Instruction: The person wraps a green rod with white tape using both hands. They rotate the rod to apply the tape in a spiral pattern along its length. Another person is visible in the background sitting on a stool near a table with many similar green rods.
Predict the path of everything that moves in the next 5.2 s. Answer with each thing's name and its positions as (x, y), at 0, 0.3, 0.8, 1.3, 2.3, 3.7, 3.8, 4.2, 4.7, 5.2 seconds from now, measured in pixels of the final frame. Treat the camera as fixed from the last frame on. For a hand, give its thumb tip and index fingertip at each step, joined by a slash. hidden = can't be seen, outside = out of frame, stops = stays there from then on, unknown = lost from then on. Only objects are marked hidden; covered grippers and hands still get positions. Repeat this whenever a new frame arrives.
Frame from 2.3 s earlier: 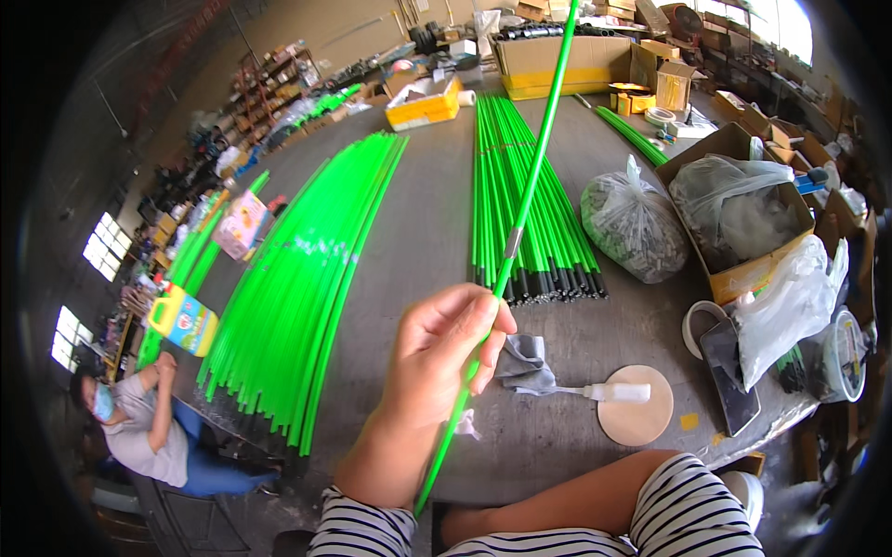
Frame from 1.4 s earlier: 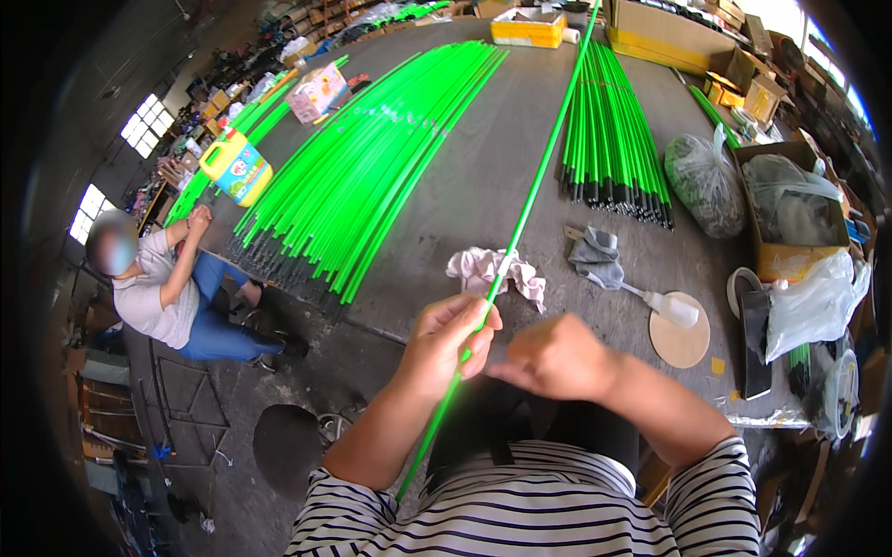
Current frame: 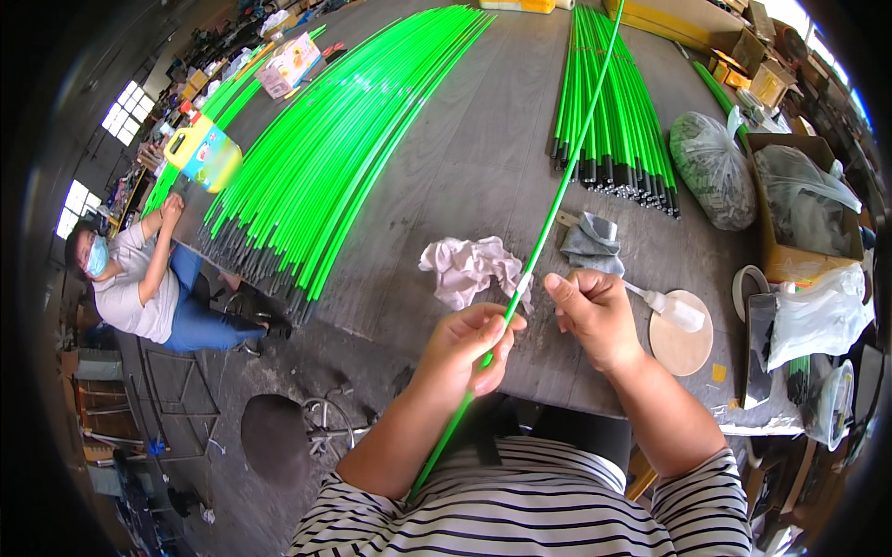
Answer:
long green rod with metal joint: (524, 283) (521, 288) (500, 293) (457, 305) (461, 296) (370, 321) (335, 327) (490, 342) (518, 340) (558, 401)
roll of white tape: (751, 292) (751, 292) (751, 292) (751, 292) (664, 255) (503, 405) (502, 406) (512, 435) (510, 416) (507, 383)
left hand: (499, 321)/(520, 320) (497, 334)/(506, 287) (471, 330)/(491, 298) (434, 348)/(465, 337) (451, 351)/(475, 326) (352, 378)/(369, 405) (324, 381)/(339, 414) (548, 457)/(496, 414) (540, 435)/(501, 441) (558, 483)/(512, 482)
right hand: (550, 281)/(569, 318) (543, 281)/(562, 319) (522, 296)/(526, 319) (595, 292)/(616, 290) (723, 236)/(693, 241) (509, 405)/(507, 422) (510, 405)/(507, 423) (530, 440)/(524, 448) (532, 444)/(522, 452) (480, 448)/(484, 442)

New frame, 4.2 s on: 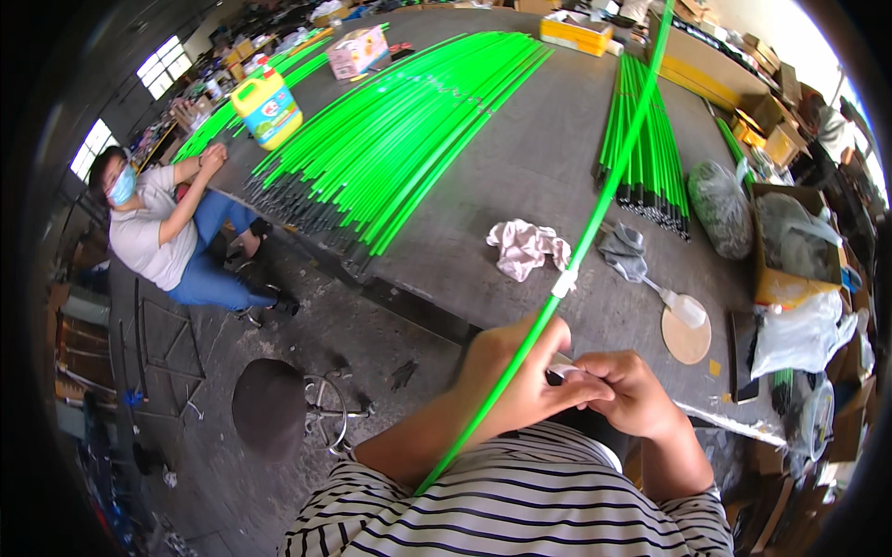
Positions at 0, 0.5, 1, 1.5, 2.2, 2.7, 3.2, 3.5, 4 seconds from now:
long green rod with metal joint: (564, 284) (584, 286) (621, 319) (579, 307) (556, 316) (555, 319) (547, 325) (509, 271) (520, 270)
roll of white tape: (566, 372) (580, 337) (598, 287) (618, 219) (548, 248) (537, 258) (566, 263) (548, 335) (542, 351)
left hand: (599, 385)/(560, 345) (592, 368)/(559, 373) (615, 395)/(580, 394) (589, 373)/(563, 380) (415, 341)/(405, 344) (406, 350)/(418, 325) (540, 356)/(545, 366) (516, 321)/(515, 331) (537, 335)/(527, 335)
right hand: (579, 378)/(572, 387) (579, 383)/(569, 393) (534, 387)/(534, 386) (652, 138)/(584, 213) (586, 179)/(557, 241) (584, 190)/(557, 251) (584, 218)/(563, 269) (593, 267)/(534, 315) (546, 345)/(532, 331)

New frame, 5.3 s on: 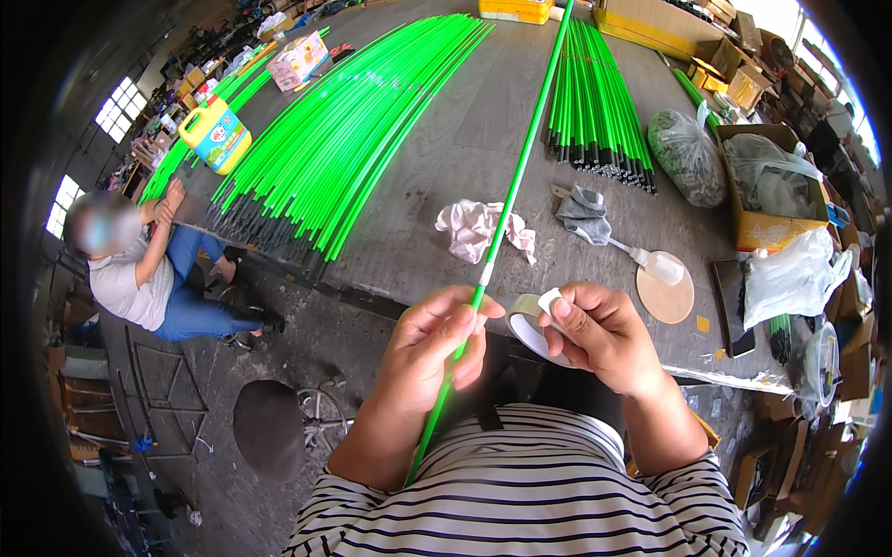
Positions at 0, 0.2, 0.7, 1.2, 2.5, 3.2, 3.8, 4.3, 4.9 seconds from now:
long green rod with metal joint: (486, 274) (493, 276) (521, 295) (519, 303) (520, 309) (554, 286) (555, 293) (553, 310) (531, 325)
roll of white tape: (541, 327) (550, 319) (551, 268) (545, 272) (507, 295) hidden hidden hidden hidden
left hand: (467, 308)/(497, 306) (474, 309)/(507, 300) (506, 341)/(523, 318) (511, 339)/(502, 291) (518, 346)/(522, 295) (537, 306)/(552, 260) (551, 324)/(541, 270) (554, 334)/(555, 282) (533, 336)/(529, 289)
right hand: (562, 302)/(543, 326) (573, 290)/(554, 315) (545, 267)/(550, 287) (532, 275)/(551, 292) (522, 292)/(519, 303) (562, 280)/(565, 291) (561, 299)/(566, 295) (558, 307)/(558, 311) (541, 344)/(532, 347)

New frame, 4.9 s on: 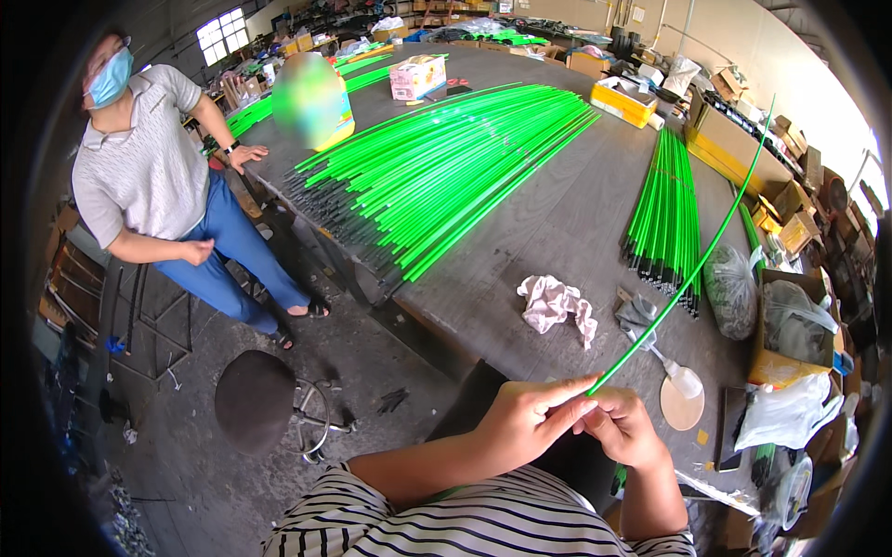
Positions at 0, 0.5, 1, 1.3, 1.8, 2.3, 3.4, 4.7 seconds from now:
left hand: (587, 406)/(597, 367) (586, 405)/(598, 368) (583, 404)/(598, 367) (584, 404)/(598, 369) (586, 406)/(598, 374) (587, 407)/(602, 375) (598, 410)/(608, 383) (596, 410)/(610, 375)

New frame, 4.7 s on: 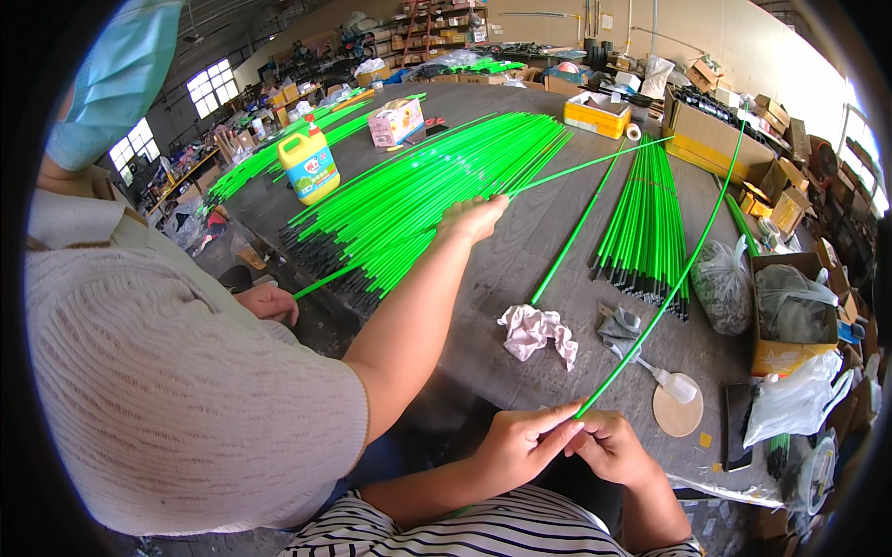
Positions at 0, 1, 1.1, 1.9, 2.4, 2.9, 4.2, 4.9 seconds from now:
right hand: (571, 438)/(568, 441) (571, 443)/(562, 438) (570, 444)/(562, 437) (568, 443)/(558, 433) (564, 443)/(556, 432) (565, 443)/(554, 433) (564, 443)/(554, 431) (549, 417)/(546, 411)

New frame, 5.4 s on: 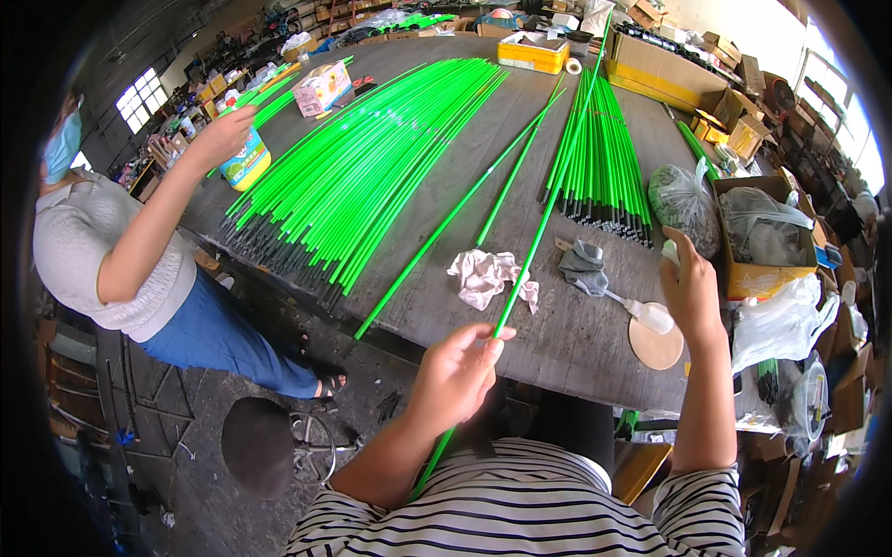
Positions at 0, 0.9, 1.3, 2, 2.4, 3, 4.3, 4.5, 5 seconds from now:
long green rod with metal joint: (523, 278) (551, 315) (531, 297) (538, 282) (533, 277) (511, 271) (533, 277) (554, 283) (631, 258)
roll of white tape: (670, 255) (678, 276) stops
left hand: (492, 338)/(515, 332) (488, 389)/(500, 415) (472, 390)/(476, 416) (477, 390)/(478, 409) (480, 388)/(481, 407) (471, 367)/(474, 392) (489, 367)/(488, 392) (499, 380)/(498, 406) (495, 408)/(491, 425)
right hand: (672, 265)/(671, 235) (584, 246)/(569, 266) (565, 273)/(545, 291) (536, 302)/(526, 297) (530, 298)/(524, 297) (544, 244)/(544, 262) (524, 334)/(531, 354) (511, 361)/(523, 385) (595, 302)/(594, 307)

